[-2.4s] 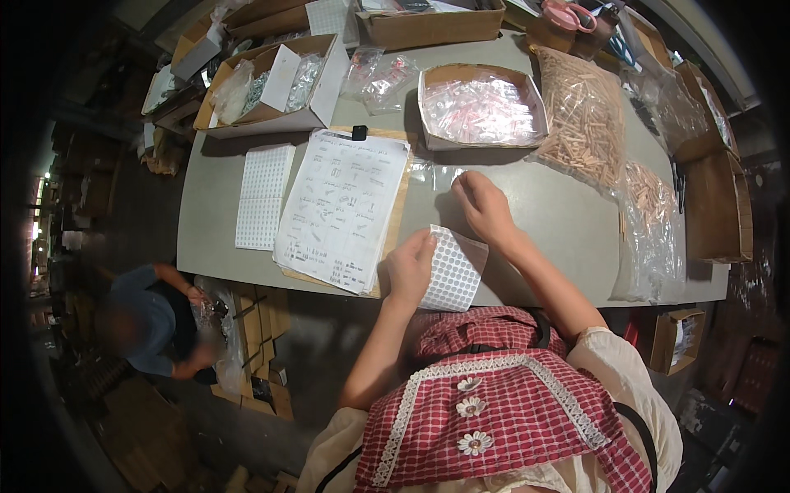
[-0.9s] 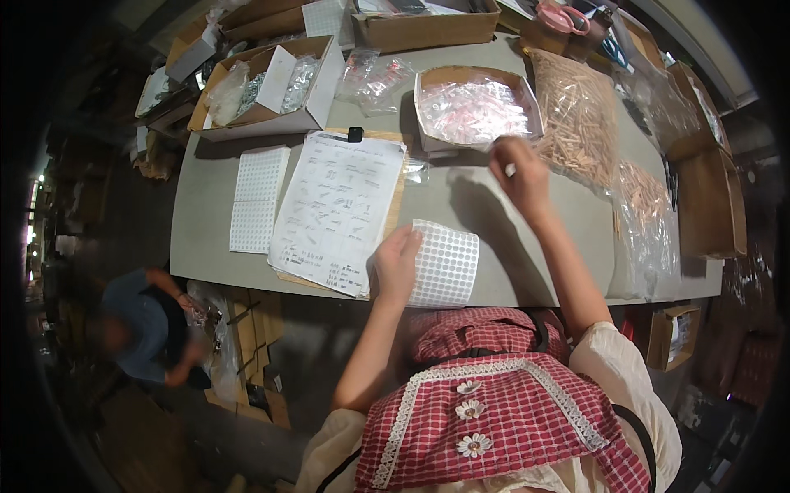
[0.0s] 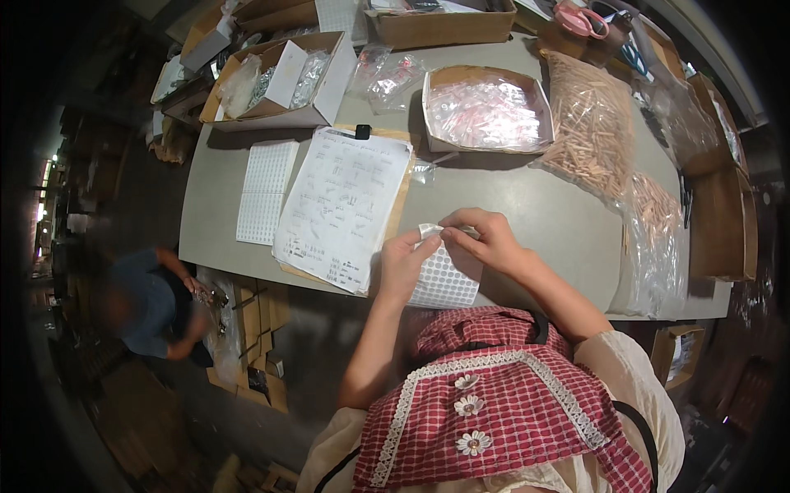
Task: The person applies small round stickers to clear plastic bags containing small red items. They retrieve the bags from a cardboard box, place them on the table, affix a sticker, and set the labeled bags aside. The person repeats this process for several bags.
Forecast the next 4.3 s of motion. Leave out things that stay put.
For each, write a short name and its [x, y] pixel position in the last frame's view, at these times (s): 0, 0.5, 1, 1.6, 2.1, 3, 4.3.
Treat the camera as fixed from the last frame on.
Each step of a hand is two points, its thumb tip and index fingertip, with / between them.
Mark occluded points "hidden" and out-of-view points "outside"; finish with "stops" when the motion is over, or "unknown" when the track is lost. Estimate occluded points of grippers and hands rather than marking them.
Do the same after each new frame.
small clear zip bag: [423, 173] [423, 173] [420, 171] [434, 180] [505, 120] hidden hidden
right hand: [450, 233]/[447, 227] [445, 224]/[443, 216] [432, 173]/[431, 163] [455, 199]/[448, 192] [506, 129]/[504, 118] [454, 194]/[453, 188] [467, 196]/[459, 177]

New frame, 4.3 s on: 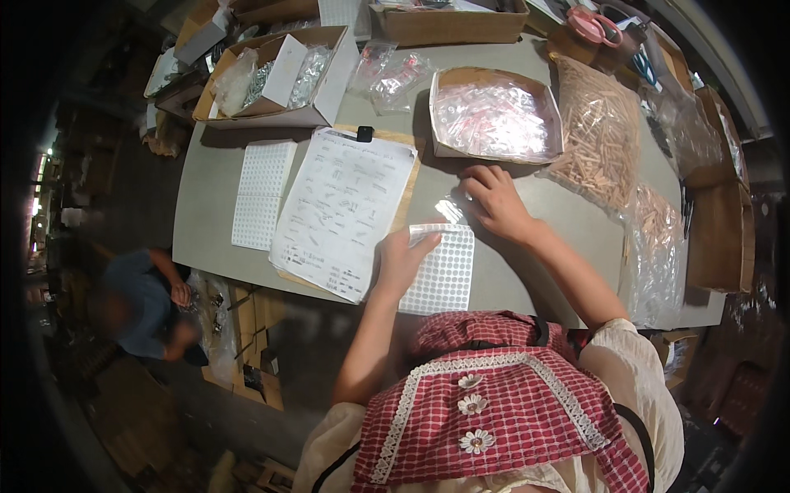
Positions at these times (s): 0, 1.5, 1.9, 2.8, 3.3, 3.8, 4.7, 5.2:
sheet of round stickers: [438, 269] [465, 224] stops
large clear pack of red-printed bags: hidden hidden hidden hidden [449, 8] [438, 18] [451, 2] outside
left hand: [435, 238]/[440, 226] [382, 295]/[387, 292] [357, 66]/[346, 44] outside [411, 17]/[403, 7] [431, 6]/[430, 7] outside [490, 28]/[500, 28]
right hand: [471, 203]/[464, 183] [484, 196]/[489, 197] [513, 184]/[522, 177] [407, 22]/outside outside outside outside outside

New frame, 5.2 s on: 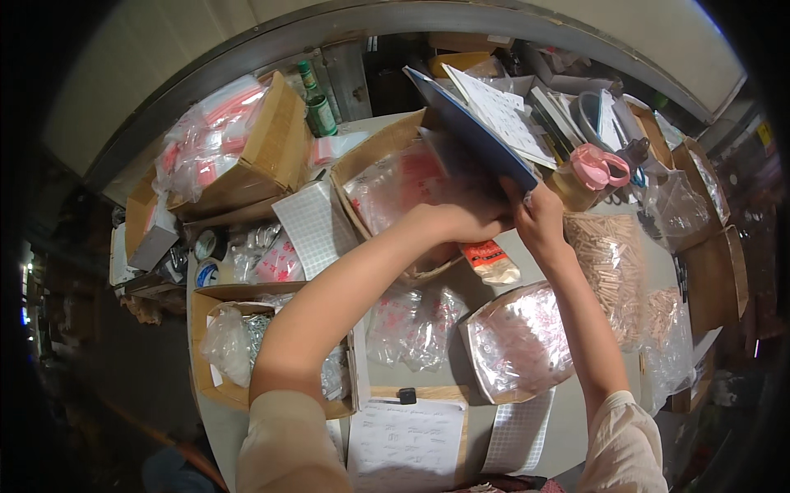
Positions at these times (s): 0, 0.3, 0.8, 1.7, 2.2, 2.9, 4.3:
blue clipboard with papers: [472, 128] [488, 117] [488, 116] [496, 111] [495, 116] [420, 162] [419, 182]
smartphone: hidden hidden hidden hidden hidden [471, 164] [500, 195]
stack of red-printed zip bags: hidden hidden hidden hidden hidden [360, 181] [514, 303]
large clear pack of red-printed bags: [401, 187] [402, 173] [386, 182] [381, 177] [373, 179] hidden hidden
left hand: [503, 223]/[510, 212] [453, 219]/[455, 209] [480, 194]/[493, 177] [468, 146]/[478, 133] [462, 158]/[458, 143] [348, 175]/[352, 164] [373, 223]/[364, 190]
right hand: [505, 185]/[506, 160] [519, 167]/[520, 156] [518, 169]/[518, 153] [519, 168]/[520, 147] [519, 175]/[521, 144] [466, 212]/[454, 170] [538, 313]/[536, 307]

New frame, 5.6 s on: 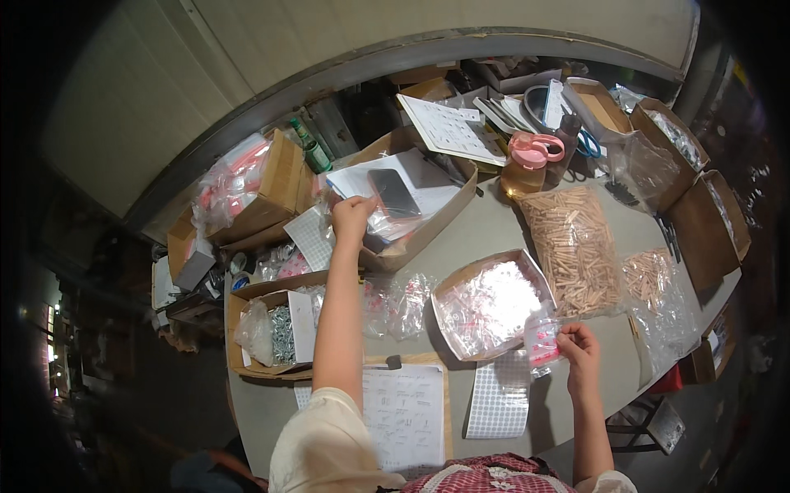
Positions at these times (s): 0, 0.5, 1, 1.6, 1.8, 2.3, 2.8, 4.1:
blue clipboard with papers: [393, 187] [375, 169] [377, 187] [376, 176] [381, 182] [394, 190] [397, 180] [401, 194]
smartphone: [394, 192] [363, 169] [359, 188] [365, 175] [379, 186] [392, 205] [402, 179] [403, 191]
stack of red-printed zip bags: [543, 343] [556, 353] [531, 357] [509, 335] [509, 338] [526, 340] [470, 278] [481, 300]
left hand: [373, 200]/[373, 205] [331, 179]/[338, 183] [337, 204]/[342, 205] [345, 191]/[351, 195] [365, 203]/[366, 206] [364, 209]/[368, 213] [372, 171]/[376, 179] [373, 216]/[364, 214]
right hand: [562, 338]/[563, 333] [573, 347]/[574, 343] [547, 349]/[549, 345] [525, 330]/[528, 325] [525, 329]/[528, 325] [542, 335]/[544, 331] [476, 284]/[471, 276] [502, 305]/[497, 291]

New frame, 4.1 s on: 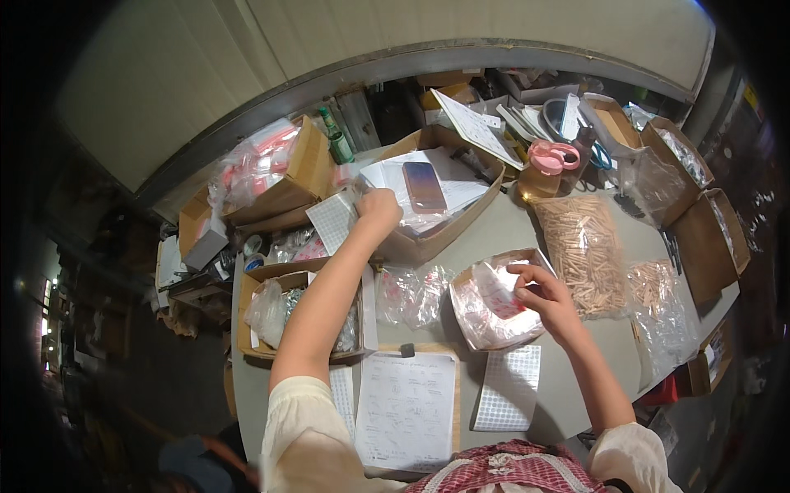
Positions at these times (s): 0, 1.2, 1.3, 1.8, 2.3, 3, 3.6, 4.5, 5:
blue clipboard with papers: [423, 187] [441, 200] [441, 200] [441, 200] [441, 200] [418, 185] [419, 185] [367, 159] [387, 182]
smartphone: [423, 186] [451, 202] [451, 202] [451, 202] [451, 202] [446, 185] [425, 197] [359, 170] [394, 200]
stack of red-printed zip bags: [497, 290] [547, 409] [543, 414] [551, 447] [547, 433] [564, 367] [580, 331] [575, 333] [571, 333]
left hand: [393, 207]/[383, 205] [530, 413]/[518, 399] [522, 413]/[510, 402] [545, 439]/[550, 441] [535, 439]/[533, 442] [445, 209]/[425, 193] [402, 196]/[392, 198] [335, 183]/[333, 190] [371, 217]/[366, 223]
right hand: [517, 295]/[513, 282] [576, 400]/[573, 402] [573, 408]/[573, 410] [553, 445]/[562, 445] [555, 435]/[556, 429] [583, 371]/[574, 364] [595, 337]/[588, 328] [587, 337]/[581, 329] [584, 337]/[575, 330]

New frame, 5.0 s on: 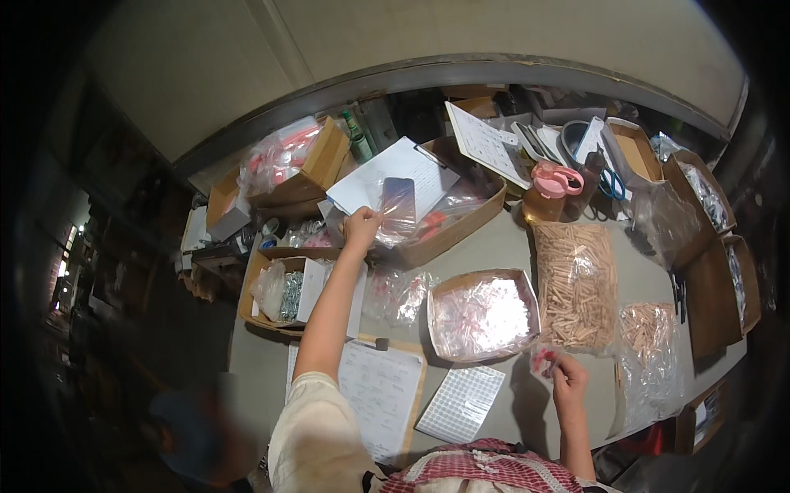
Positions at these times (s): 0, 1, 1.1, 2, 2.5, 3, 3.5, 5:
smartphone: [397, 205] [390, 205] [387, 207] [389, 219] [405, 214] [410, 210] [412, 198] [417, 228]
stack of red-printed zip bags: [543, 361] [542, 363] [543, 363] [485, 204] [475, 213] [474, 218] [487, 224] [502, 434]
shallow brown cardboard box: [438, 216] [438, 216] [438, 216] [422, 201] [423, 198] [422, 210] stops
left hand: [374, 218]/[369, 222] [377, 219]/[378, 223] [370, 218]/[369, 221] [376, 230]/[374, 235] [388, 231]/[388, 235] [405, 226]/[403, 230] [410, 209]/[407, 212] [481, 437]/[482, 421]
right hand: [557, 367]/[548, 358] [556, 370]/[549, 360] [556, 372]/[549, 362] [496, 204]/[486, 203] [479, 211]/[479, 202] [480, 213]/[480, 208] [493, 225]/[485, 215] [509, 445]/[501, 431]

